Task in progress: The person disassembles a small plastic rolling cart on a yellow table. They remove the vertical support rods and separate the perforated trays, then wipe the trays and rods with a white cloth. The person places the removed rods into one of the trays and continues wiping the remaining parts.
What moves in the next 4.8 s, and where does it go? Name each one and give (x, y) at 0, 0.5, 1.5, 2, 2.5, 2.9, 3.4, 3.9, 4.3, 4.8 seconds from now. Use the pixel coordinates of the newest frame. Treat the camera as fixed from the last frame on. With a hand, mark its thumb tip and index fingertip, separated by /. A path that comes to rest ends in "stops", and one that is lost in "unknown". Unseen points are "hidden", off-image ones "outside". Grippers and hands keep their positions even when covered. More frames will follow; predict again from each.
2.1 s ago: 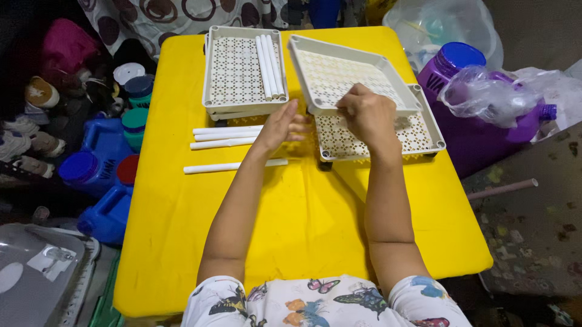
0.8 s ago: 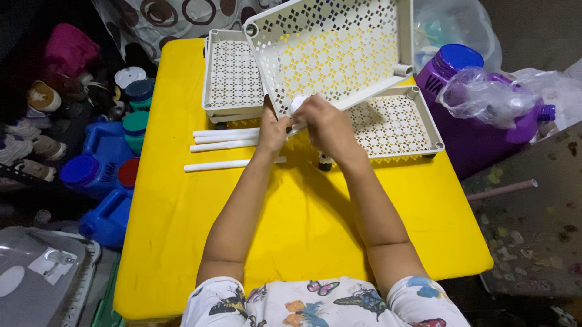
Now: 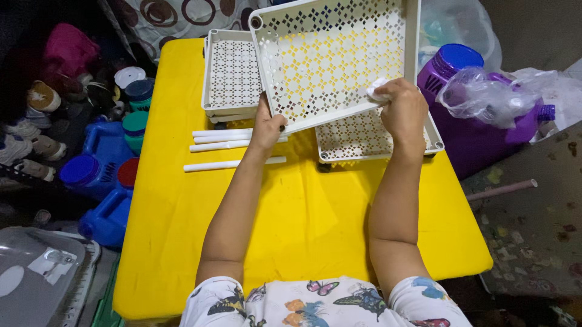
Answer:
white perforated tray: (336, 62) (353, 65) (367, 79) (369, 82) (382, 98) (399, 115) (380, 96) (369, 85) (366, 79) (349, 69)
white wiping cloth: (377, 90) (307, 86) (325, 74) (367, 67) (381, 63) (348, 76) (419, 70) (369, 64) (314, 85) (400, 75)
left hand: (282, 119)/(276, 87) (296, 124)/(291, 93) (300, 130)/(300, 99) (298, 130)/(296, 96) (304, 136)/(308, 104) (312, 140)/(321, 111) (299, 130)/(303, 101) (297, 129)/(291, 97) (297, 126)/(295, 96) (286, 122)/(282, 89)
right hand: (390, 98)/(378, 92) (309, 122)/(306, 101) (341, 106)/(327, 87) (370, 90)/(363, 74) (390, 89)/(384, 64) (355, 97)/(349, 71) (421, 90)/(425, 63) (369, 83)/(371, 67) (324, 106)/(316, 89) (404, 90)/(403, 71)

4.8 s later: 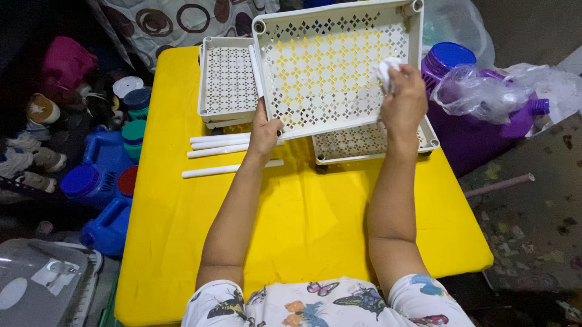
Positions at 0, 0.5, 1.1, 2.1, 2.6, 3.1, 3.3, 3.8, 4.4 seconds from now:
white perforated tray: (338, 69) (336, 67) (332, 61) (331, 67) (362, 108) (345, 90) (336, 81) (335, 76) (361, 55)
white wiping cloth: (389, 73) (387, 70) (290, 114) (384, 81) (380, 85) (354, 128) (349, 133) (350, 132) (360, 116)
left hand: (279, 124)/(274, 92) (278, 123)/(273, 92) (280, 119)/(274, 92) (278, 124)/(272, 94) (313, 141)/(310, 120) (303, 126)/(298, 113) (295, 122)/(290, 109) (290, 116)/(290, 102) (284, 125)/(284, 120)
right hand: (394, 87)/(391, 69) (388, 85)/(388, 66) (302, 127)/(289, 116) (391, 89)/(385, 79) (389, 89)/(386, 82) (350, 117)/(352, 101) (341, 123)/(344, 104) (346, 127)/(345, 110) (356, 102)/(361, 92)

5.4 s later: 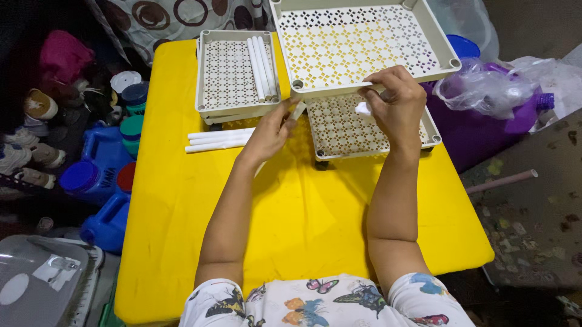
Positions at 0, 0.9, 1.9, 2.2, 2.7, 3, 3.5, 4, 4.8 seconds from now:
white perforated tray: (364, 44) (365, 46) (354, 59) (355, 60) (358, 57) (363, 60) (359, 63) (375, 45) (417, 40)
white wiping cloth: (364, 108) (366, 110) (363, 115) (364, 115) (367, 119) (370, 121) (365, 123) (373, 118) (400, 111)
white support rod: (276, 143) (282, 139) (288, 136) (286, 139) (286, 134) (286, 136) (283, 139) (295, 132) (318, 108)
left hand: (291, 121)/(295, 99) (291, 112)/(287, 86) (295, 112)/(291, 90) (294, 111)/(292, 92) (293, 110)/(292, 92) (296, 113)/(294, 95) (294, 110)/(287, 99) (300, 116)/(300, 101) (312, 138)/(313, 124)
right hand: (363, 91)/(370, 79) (365, 91)/(372, 79) (361, 96)/(369, 81) (363, 98)/(371, 83) (366, 100)/(370, 87) (368, 102)/(374, 87) (361, 105)/(367, 90) (371, 96)/(379, 83) (412, 86)/(418, 73)

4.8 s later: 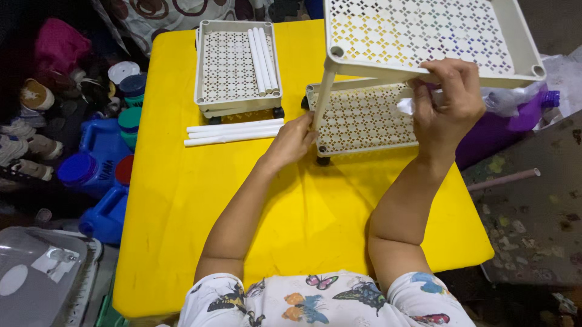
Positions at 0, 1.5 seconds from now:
white perforated tray: (426, 32) (411, 34)

